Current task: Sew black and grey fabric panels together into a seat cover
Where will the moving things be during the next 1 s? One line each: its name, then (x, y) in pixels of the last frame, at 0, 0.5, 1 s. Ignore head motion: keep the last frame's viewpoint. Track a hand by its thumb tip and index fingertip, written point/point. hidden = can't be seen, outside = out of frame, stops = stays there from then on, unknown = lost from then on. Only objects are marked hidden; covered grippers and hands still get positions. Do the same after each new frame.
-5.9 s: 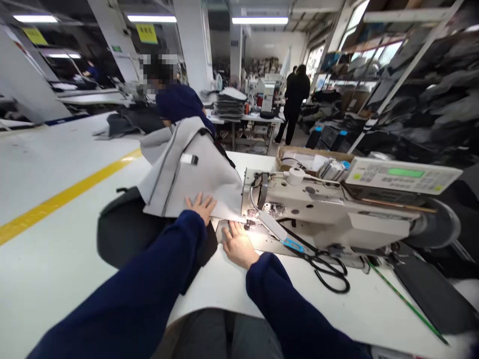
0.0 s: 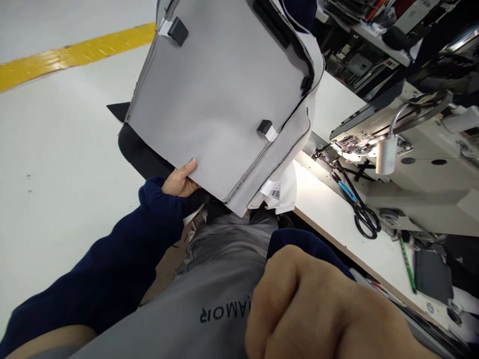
left hand: (195, 159)/(198, 149) (206, 167)/(212, 159) (208, 164)/(211, 156)

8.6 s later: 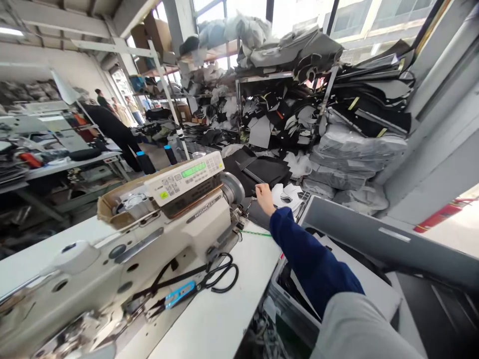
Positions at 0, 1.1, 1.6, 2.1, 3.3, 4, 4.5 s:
black fabric panel: (258, 170) (261, 167) (186, 342) hidden hidden outside outside
right hand: (256, 189)/(251, 189) (278, 159)/(277, 160) unknown

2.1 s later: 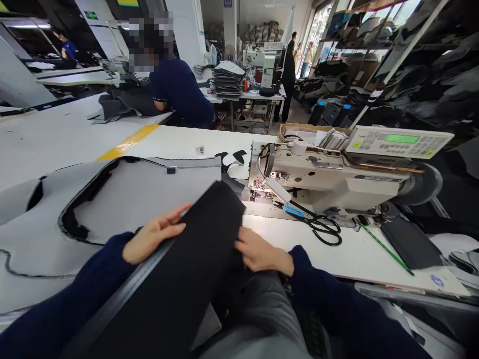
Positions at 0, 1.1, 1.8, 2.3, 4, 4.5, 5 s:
grey fabric seat cover: (112, 209) hidden (146, 213) (155, 210) (149, 219) (158, 218) (159, 221)
black fabric panel: (183, 269) (213, 272) (214, 270) (224, 268) (233, 262) (241, 256) (240, 256)
right hand: (239, 258)/(230, 244) (237, 245)/(231, 240) (232, 248)/(230, 248) (243, 242)/(242, 243) (249, 243)/(245, 241) (268, 226)/(262, 225) (297, 206)/(294, 205)

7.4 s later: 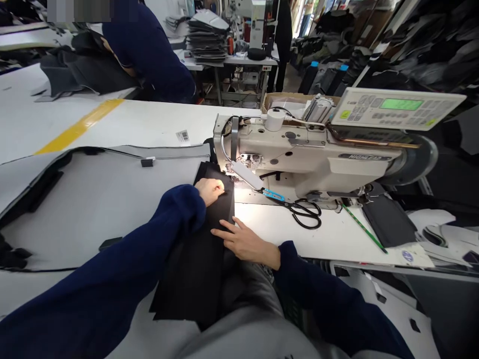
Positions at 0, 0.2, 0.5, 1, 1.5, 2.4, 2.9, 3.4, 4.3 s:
grey fabric seat cover: (97, 209) (104, 207) (107, 202) (105, 205) (109, 208) (116, 196) (117, 187) (121, 175) (128, 165)
black fabric panel: (198, 249) (201, 251) (203, 249) (208, 247) (215, 239) (215, 204) (215, 192) (211, 183) (214, 182)
left hand: (222, 190)/(221, 192) (226, 185)/(226, 186) (226, 178)/(229, 177) unknown
right hand: (230, 247)/(227, 246) (226, 245)/(226, 246) (225, 244)/(227, 246) (230, 259)/(228, 254) (223, 262)/(223, 258) (224, 258)/(221, 255) (223, 238)/(223, 236) (221, 225)/(220, 221) (217, 257)/(217, 226)

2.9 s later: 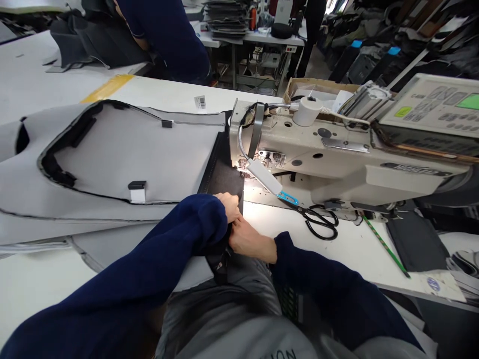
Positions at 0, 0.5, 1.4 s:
grey fabric seat cover: (120, 175) (123, 162) (131, 152)
black fabric panel: (223, 187) (220, 178) (223, 178)
right hand: (228, 237)/(228, 235) (227, 224)/(226, 219) (220, 258)/(222, 225)

